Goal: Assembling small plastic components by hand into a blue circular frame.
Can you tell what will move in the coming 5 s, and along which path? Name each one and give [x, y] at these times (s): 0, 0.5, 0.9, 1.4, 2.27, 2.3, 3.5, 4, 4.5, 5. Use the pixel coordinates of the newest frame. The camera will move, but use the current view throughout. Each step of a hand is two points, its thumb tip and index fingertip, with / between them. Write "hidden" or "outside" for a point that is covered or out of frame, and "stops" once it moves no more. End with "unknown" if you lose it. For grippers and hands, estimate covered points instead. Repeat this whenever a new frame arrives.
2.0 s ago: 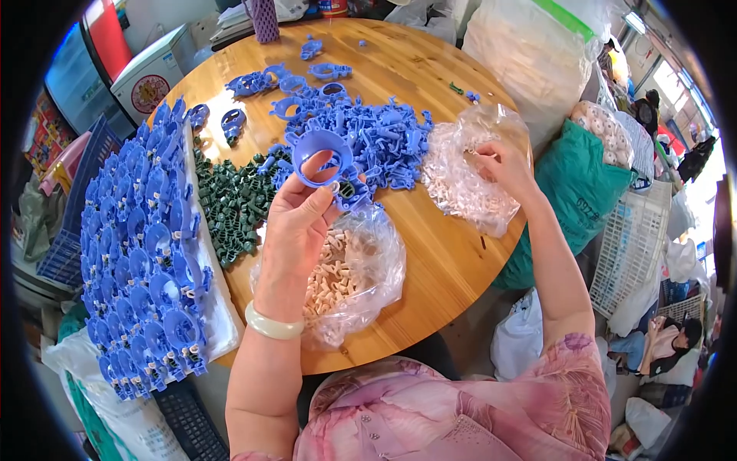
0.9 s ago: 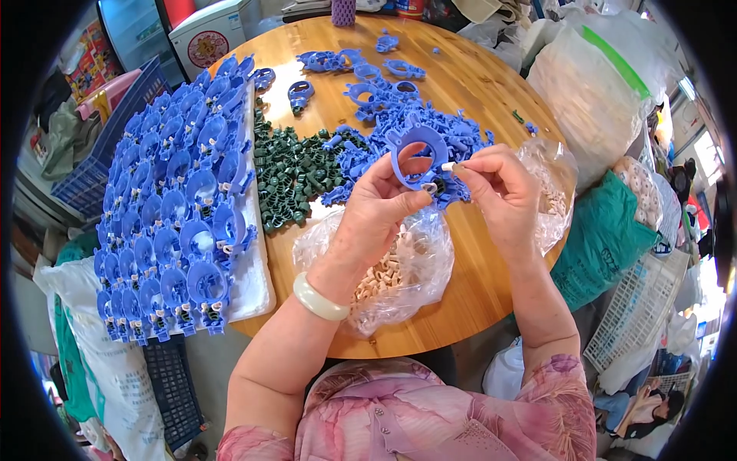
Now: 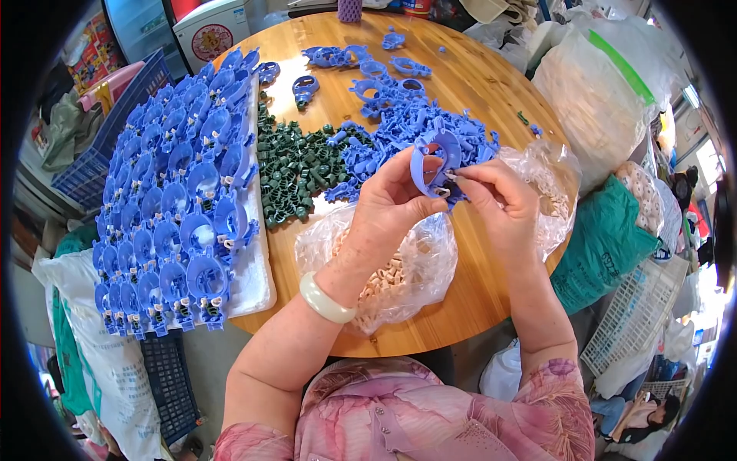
blue circular plastic frame: [436, 165] [439, 166] [448, 176] [453, 154] [436, 172] [436, 173] [423, 166] [424, 167] [428, 171] [436, 185]
small white plastic piece: [450, 175] [449, 178] [454, 198] hidden hidden hidden hidden hidden hidden hidden
small blue plastic arm piece: hidden hidden hidden hidden hidden hidden [463, 196] [468, 217] [466, 229] [432, 170]
left hand: [445, 205]/[430, 147] [445, 206]/[436, 149] [427, 184]/[438, 174] [449, 224]/[469, 184] [408, 172]/[414, 153] [409, 173]/[415, 153] [391, 166]/[394, 146] [389, 166]/[396, 147] [397, 171]/[401, 150] [409, 178]/[412, 159]
right hand: [460, 184]/[463, 179] [459, 184]/[465, 180] [470, 157]/[460, 158] [477, 150]/[469, 158] [454, 164]/[454, 160] [454, 164]/[454, 160] [471, 202]/[470, 193] [478, 228]/[476, 221] [476, 227]/[467, 225] [461, 173]/[448, 168]

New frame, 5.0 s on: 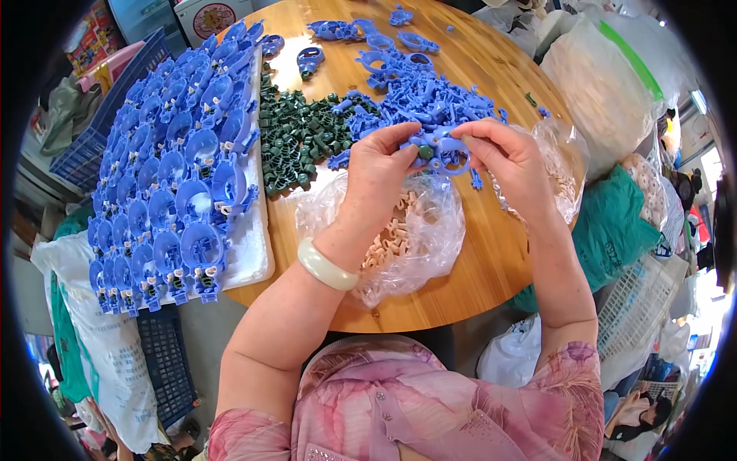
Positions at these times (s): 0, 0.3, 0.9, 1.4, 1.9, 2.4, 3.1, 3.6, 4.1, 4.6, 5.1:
blue circular plastic frame: [444, 154] [449, 159] [447, 163] [447, 167] [448, 171] [438, 147] [440, 154] stops
small blue plastic arm piece: [441, 137] [448, 140] [449, 144] [445, 151] [448, 155] [437, 129] [440, 136] [442, 131] [441, 133] [441, 133] [444, 139]
small blue plastic arm piece: [476, 179] [476, 179] [476, 179] [476, 179] [476, 179] [475, 169] [470, 170] [454, 167] [447, 162] [441, 164] [444, 170]
left hand: [416, 146]/[420, 127] [422, 149]/[426, 133] [422, 151]/[425, 137] [422, 156]/[425, 142] [423, 160]/[428, 141] [408, 139]/[411, 123] [409, 145]/[412, 131] [411, 142]/[413, 128] [412, 143]/[413, 127] stops
right hand: [471, 141]/[458, 136] [462, 131]/[451, 132] [456, 149]/[449, 136] [459, 157]/[450, 141] [461, 164]/[453, 146] [477, 175]/[480, 160] [487, 170]/[475, 162] [460, 176]/[460, 158] [454, 176]/[454, 157] [450, 180]/[451, 160] [450, 185]/[450, 167]

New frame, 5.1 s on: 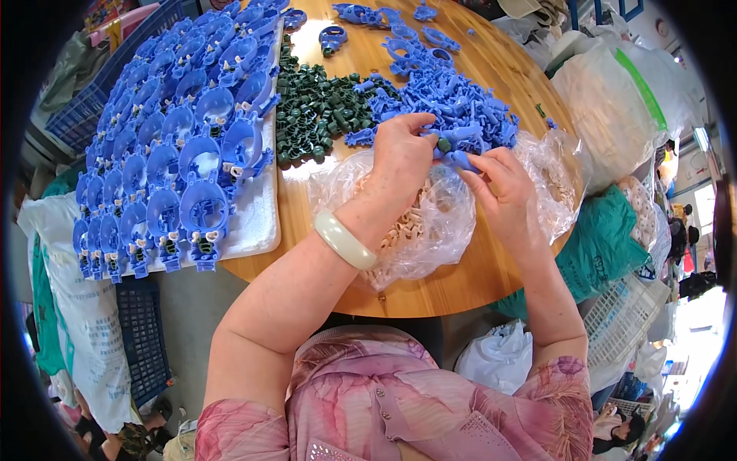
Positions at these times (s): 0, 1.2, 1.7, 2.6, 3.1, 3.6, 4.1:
blue circular plastic frame: [459, 145] [460, 143] [463, 145] [466, 149] [467, 148] [467, 148] [474, 154]
small blue plastic arm piece: [465, 133] [467, 131] [470, 132] [473, 136] [473, 139] [474, 141] [483, 147]
left hand: [436, 136]/[434, 119] [438, 132]/[435, 116] [435, 132]/[434, 113] [438, 134]/[435, 115] [443, 137]/[438, 118] [444, 138]/[440, 120] [450, 135]/[458, 117]
right hand: [468, 177]/[471, 159] [467, 174]/[472, 166] [467, 176]/[468, 152] [467, 180]/[473, 157] [467, 173]/[470, 155] [470, 175]/[471, 160] [488, 163]/[486, 143]

